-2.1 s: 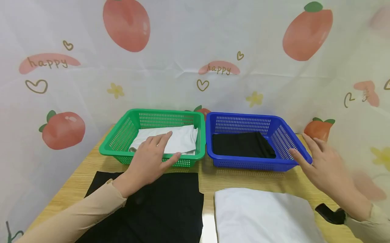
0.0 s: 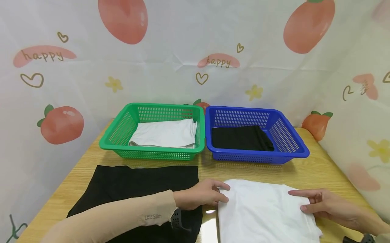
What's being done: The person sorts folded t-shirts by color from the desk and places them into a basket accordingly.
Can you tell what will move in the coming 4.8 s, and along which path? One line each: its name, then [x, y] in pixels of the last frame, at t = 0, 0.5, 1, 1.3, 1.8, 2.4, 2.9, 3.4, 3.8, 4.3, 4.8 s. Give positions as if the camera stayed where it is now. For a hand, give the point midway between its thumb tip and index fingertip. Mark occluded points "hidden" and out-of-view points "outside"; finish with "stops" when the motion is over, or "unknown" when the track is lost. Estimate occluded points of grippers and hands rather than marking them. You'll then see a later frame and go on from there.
folded white t-shirt: [266, 214] [261, 210] [243, 192] [215, 167] [169, 129] [158, 127] [160, 133] stops
left hand: [229, 197] [223, 189] [201, 166] [174, 144] [137, 109] [131, 111] [129, 117] [110, 136] [105, 163] [89, 170] [93, 174]
right hand: [298, 203] [294, 196] [280, 176] [255, 151] [200, 113] [185, 118] [184, 118] [200, 125] [203, 152] [205, 174] [202, 180]

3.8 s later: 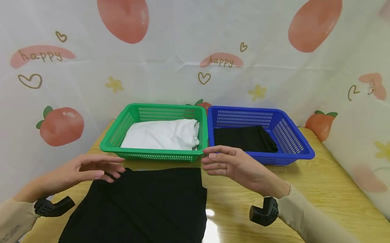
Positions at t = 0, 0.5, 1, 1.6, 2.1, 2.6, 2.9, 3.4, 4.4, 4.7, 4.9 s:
folded black t-shirt: [140, 205] [140, 205] [140, 205] [140, 205] [140, 205] [141, 207] [141, 207] [147, 204] [200, 179] [219, 162] [236, 144]
left hand: [106, 167] [90, 174] [94, 177] [93, 181] [93, 179] [97, 185] [102, 185] [108, 182] [141, 160] [163, 142] [184, 127]
right hand: [208, 155] [208, 177] [206, 183] [203, 185] [193, 188] [185, 191] [187, 191] [196, 185] [253, 155] [270, 135] [285, 121]

